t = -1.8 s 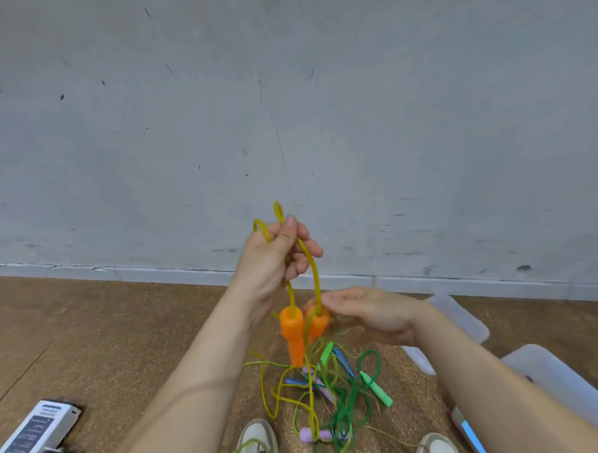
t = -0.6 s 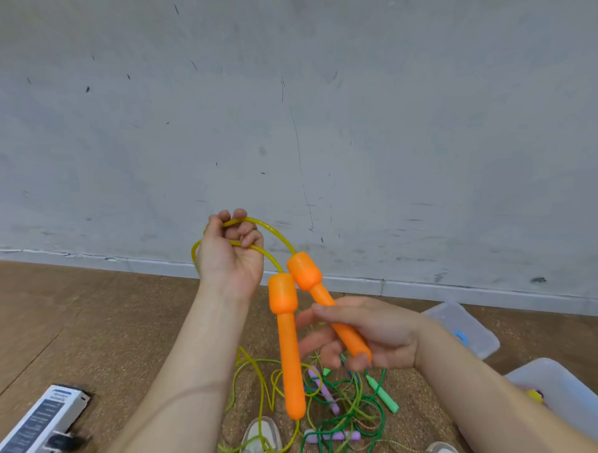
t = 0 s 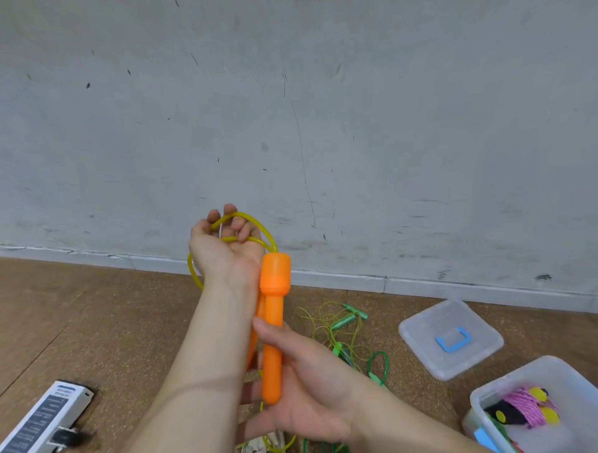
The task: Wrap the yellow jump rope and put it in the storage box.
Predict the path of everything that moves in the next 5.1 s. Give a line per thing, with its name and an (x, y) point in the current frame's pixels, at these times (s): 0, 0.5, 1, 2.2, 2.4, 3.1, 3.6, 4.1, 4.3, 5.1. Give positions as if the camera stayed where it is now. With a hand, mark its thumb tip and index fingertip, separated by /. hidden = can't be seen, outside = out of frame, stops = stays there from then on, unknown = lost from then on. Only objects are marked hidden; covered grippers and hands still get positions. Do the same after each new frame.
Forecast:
yellow jump rope with orange handles: (272, 304) (340, 248) (342, 270) (341, 260) (341, 240) (346, 264) (349, 350) (355, 295) (373, 238) (342, 345)
left hand: (222, 217)/(220, 214) (252, 218)/(262, 273) (318, 269)/(334, 209) (311, 250)/(325, 222) (292, 209)/(317, 226) (338, 286)/(332, 288) (360, 360)/(344, 316) (369, 291)/(345, 301) (343, 258)/(360, 273) (361, 323)/(350, 302)
right hand: (245, 329)/(224, 329) (331, 279)/(314, 267) (349, 324)/(335, 317) (356, 318)/(347, 291) (341, 291)/(333, 269) (362, 289)/(364, 273) (378, 342)/(349, 330) (386, 364)/(365, 339) (375, 305)/(371, 277) (363, 324)/(341, 305)

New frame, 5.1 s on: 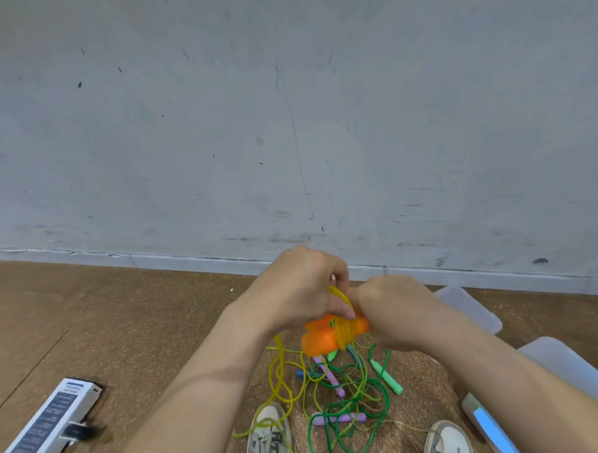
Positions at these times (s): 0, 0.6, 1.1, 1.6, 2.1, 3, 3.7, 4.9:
yellow jump rope with orange handles: (340, 331) (343, 267) (387, 225) (350, 277) (319, 325) (377, 233) (333, 340) (382, 240)
left hand: (358, 309)/(347, 289) (353, 256)/(336, 279) (357, 270)/(346, 280) (351, 269)/(350, 259) (336, 284)/(326, 276) (367, 266)/(359, 286) (341, 333)/(340, 296) (365, 280)/(360, 273)
right hand: (360, 310)/(338, 293) (363, 303)/(370, 291) (406, 252)/(410, 250) (370, 284)/(379, 280) (345, 308)/(337, 306) (391, 256)/(402, 258) (345, 307)/(330, 303) (397, 266)/(411, 267)

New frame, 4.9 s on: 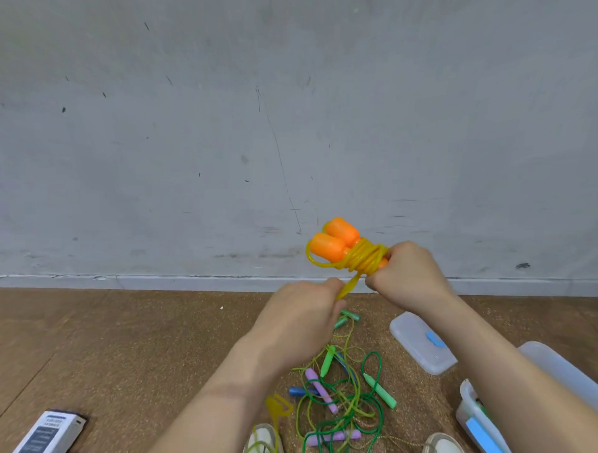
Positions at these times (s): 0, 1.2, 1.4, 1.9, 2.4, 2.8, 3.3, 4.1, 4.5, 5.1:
yellow jump rope with orange handles: (361, 255) (328, 298) (351, 250) (343, 276) (311, 334) (312, 337) (342, 251) (330, 311) (332, 313) (333, 322)
left hand: (345, 296)/(341, 288) (315, 298)/(292, 312) (328, 269)/(317, 301) (314, 305)/(311, 306) (309, 352)/(294, 315) (309, 311)/(299, 304) (317, 260)/(328, 277) (331, 326)/(316, 299) (313, 302)/(294, 290) (334, 302)/(318, 310)
right hand: (377, 279)/(389, 280) (329, 317)/(341, 313) (344, 291)/(368, 281) (364, 285)/(366, 287) (337, 306)/(327, 305) (332, 325)/(331, 326) (319, 303)/(336, 292) (353, 300)/(347, 297) (357, 310)/(363, 313) (349, 335)/(344, 318)

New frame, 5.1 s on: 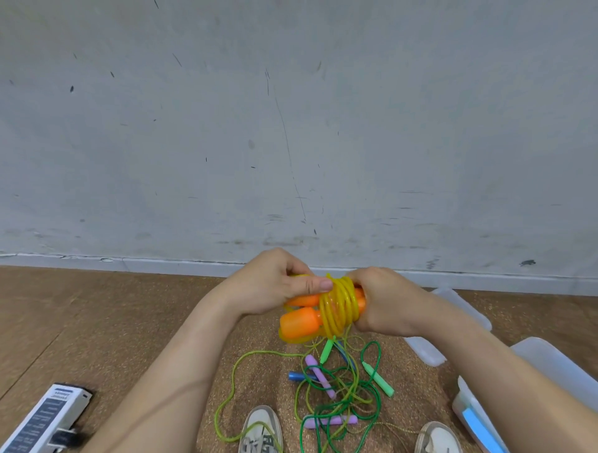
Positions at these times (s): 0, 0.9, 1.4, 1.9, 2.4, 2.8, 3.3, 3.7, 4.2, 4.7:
yellow jump rope with orange handles: (336, 306) (341, 278) (369, 260) (361, 269) (360, 256) (341, 256) (327, 266) (337, 267) (338, 254) (332, 253)
left hand: (338, 286)/(322, 295) (312, 237)/(308, 245) (349, 272)/(350, 243) (329, 307)/(349, 255) (347, 248)/(344, 231) (325, 223)/(323, 199) (315, 225)/(309, 191) (309, 226)/(321, 218) (310, 228)/(315, 223) (311, 231)/(317, 219)
right hand: (351, 320)/(348, 304) (333, 241)/(308, 270) (355, 230)/(333, 262) (331, 238)/(299, 272) (327, 235)/(299, 261) (334, 230)/(308, 254) (319, 232)/(287, 261) (336, 237)/(317, 269) (342, 239)/(333, 226) (326, 249)/(321, 232)

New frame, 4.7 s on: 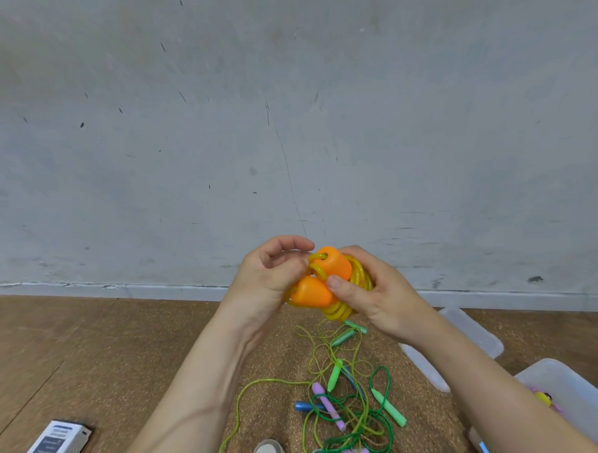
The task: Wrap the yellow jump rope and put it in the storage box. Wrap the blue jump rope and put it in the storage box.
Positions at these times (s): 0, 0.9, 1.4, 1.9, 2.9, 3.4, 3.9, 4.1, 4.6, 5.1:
yellow jump rope with orange handles: (335, 284) (342, 271) (351, 266) (351, 293) (334, 293) (376, 318) (499, 369) (545, 407) (549, 434) (531, 430)
left hand: (313, 263)/(319, 250) (332, 252)/(313, 273) (336, 251)/(320, 279) (352, 286)/(335, 305) (317, 296)/(300, 310) (350, 309)/(335, 302) (466, 375)/(466, 381) (522, 403)/(526, 416) (547, 435)/(558, 435) (527, 429)/(525, 428)
right hand: (328, 280)/(323, 262) (331, 269)/(338, 253) (342, 256)/(350, 239) (337, 264)/(346, 267) (333, 317)/(338, 269) (376, 359)/(384, 309) (522, 407)/(521, 350) (561, 430)/(565, 406) (554, 452)/(563, 433) (521, 447)/(547, 423)

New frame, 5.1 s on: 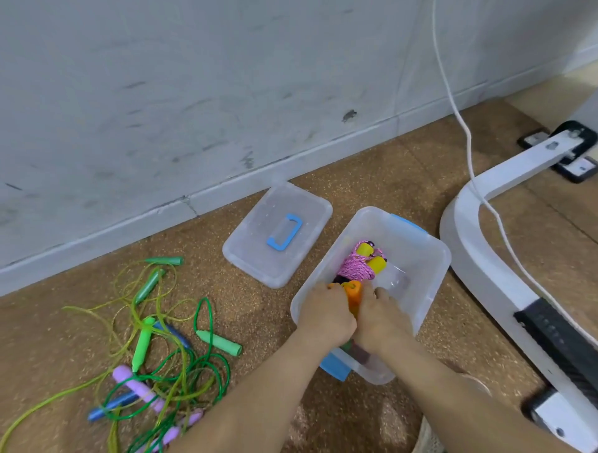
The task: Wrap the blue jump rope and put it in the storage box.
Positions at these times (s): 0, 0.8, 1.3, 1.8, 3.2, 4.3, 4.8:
yellow jump rope with orange handles: (353, 295) (342, 312) stops
jump rope with blue handles: (172, 334) (172, 334) (149, 346) outside (11, 293) outside outside
dark green jump rope with green handles: (187, 378) (174, 389) (125, 406) hidden hidden hidden hidden
lime jump rope with purple handles: (147, 397) (145, 393) (124, 432) outside outside hidden hidden
left hand: (343, 307)/(341, 308) (170, 424)/(153, 397) (135, 375)/(132, 350) unknown
right hand: (344, 321)/(366, 280) (194, 419)/(203, 380) (122, 361)/(123, 348) unknown

